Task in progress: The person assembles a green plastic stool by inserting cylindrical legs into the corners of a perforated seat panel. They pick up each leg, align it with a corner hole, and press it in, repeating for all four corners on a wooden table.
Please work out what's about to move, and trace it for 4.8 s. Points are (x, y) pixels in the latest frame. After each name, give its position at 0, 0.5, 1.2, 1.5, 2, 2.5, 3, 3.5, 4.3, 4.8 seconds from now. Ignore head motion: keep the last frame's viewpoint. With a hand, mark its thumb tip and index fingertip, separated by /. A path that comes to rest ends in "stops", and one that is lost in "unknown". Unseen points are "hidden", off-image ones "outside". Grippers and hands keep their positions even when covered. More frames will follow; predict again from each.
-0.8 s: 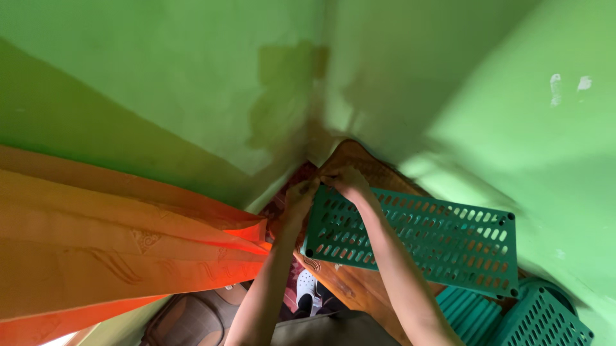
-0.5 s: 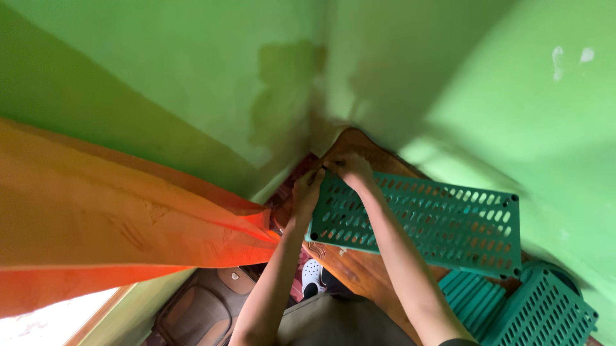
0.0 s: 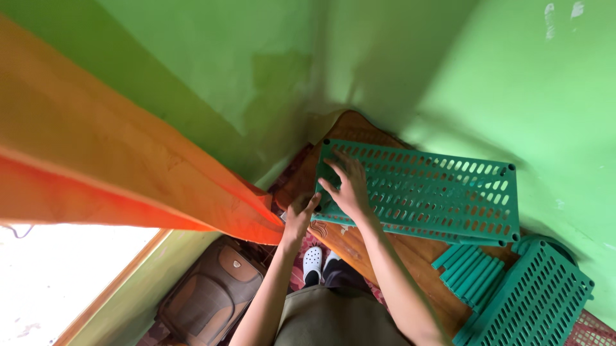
green perforated plastic panel: (419, 190) (411, 187) (409, 183) (412, 182) (412, 182) (405, 186) (407, 191) (408, 194) (415, 200) (415, 207)
left hand: (317, 196)/(318, 196) (308, 199)/(311, 198) (311, 198)/(307, 196) (344, 204)/(339, 203) (463, 243)/(460, 242) (455, 222)/(459, 222) (457, 234)/(446, 226) (454, 236)/(441, 231) (483, 259)/(469, 254) (481, 267)/(464, 253)
right hand: (320, 180)/(327, 160) (315, 202)/(321, 165) (317, 200)/(328, 170) (367, 204)/(370, 193) (505, 245)/(523, 238) (485, 242)/(490, 236) (479, 256)/(483, 253) (477, 259)/(483, 254) (494, 260)/(484, 248) (486, 265)/(481, 254)

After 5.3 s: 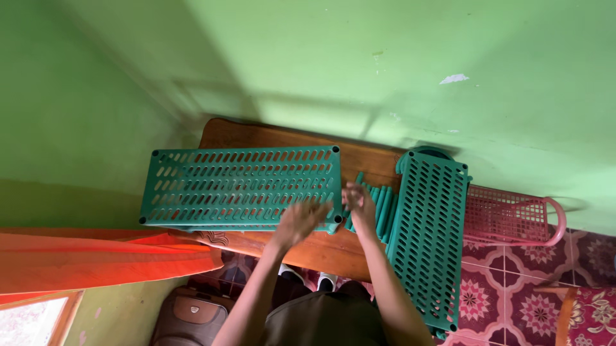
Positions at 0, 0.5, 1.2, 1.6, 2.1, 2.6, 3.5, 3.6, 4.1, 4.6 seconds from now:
left hand: (328, 204)/(319, 223) (343, 184)/(330, 146) (341, 184)/(331, 153) (339, 180)/(332, 158) (344, 179)/(334, 154) (338, 153)/(335, 151) (337, 153)/(334, 150) (338, 156)/(334, 145) (329, 196)/(322, 173) (326, 200)/(322, 181)
right hand: (346, 194)/(347, 183) (346, 161)/(335, 157) (334, 169)/(332, 159) (333, 170)/(332, 158) (335, 170)/(336, 154) (350, 158)/(341, 159) (344, 154)/(340, 157) (348, 158)/(344, 159) (344, 196)/(339, 206) (345, 196)/(335, 208)

